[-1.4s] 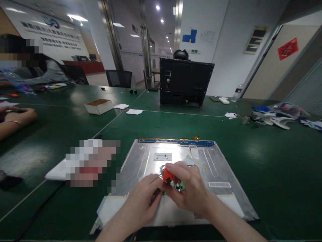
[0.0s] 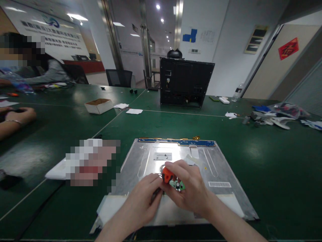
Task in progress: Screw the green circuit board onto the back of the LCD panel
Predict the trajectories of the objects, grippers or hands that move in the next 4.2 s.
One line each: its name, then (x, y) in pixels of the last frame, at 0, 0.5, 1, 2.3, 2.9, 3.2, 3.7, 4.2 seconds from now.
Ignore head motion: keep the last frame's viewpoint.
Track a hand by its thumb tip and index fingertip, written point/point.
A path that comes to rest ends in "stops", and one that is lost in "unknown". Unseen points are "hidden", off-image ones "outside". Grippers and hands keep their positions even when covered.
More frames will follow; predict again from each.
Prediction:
orange and black screwdriver: (168, 175) (170, 173) (169, 171) (171, 174) (168, 171) (171, 174) (172, 170) (171, 167)
right hand: (165, 186)/(164, 166) (169, 184)/(168, 163) (170, 183)/(170, 158) (168, 184)/(170, 165) (170, 183)/(165, 163) (167, 183)/(167, 167) (171, 179)/(169, 162) (154, 171)/(176, 172)

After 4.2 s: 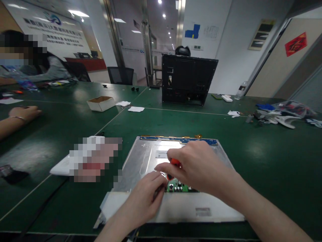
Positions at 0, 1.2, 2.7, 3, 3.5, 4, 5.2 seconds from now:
orange and black screwdriver: (174, 165) (172, 173) (173, 166) (173, 167) (173, 167) (171, 172) (172, 170)
right hand: (156, 169)/(178, 170) (172, 179)/(170, 174) (168, 175)/(167, 168) (166, 171)/(169, 167) (164, 176)/(172, 170) (171, 179)/(164, 176) (167, 176)/(171, 176)

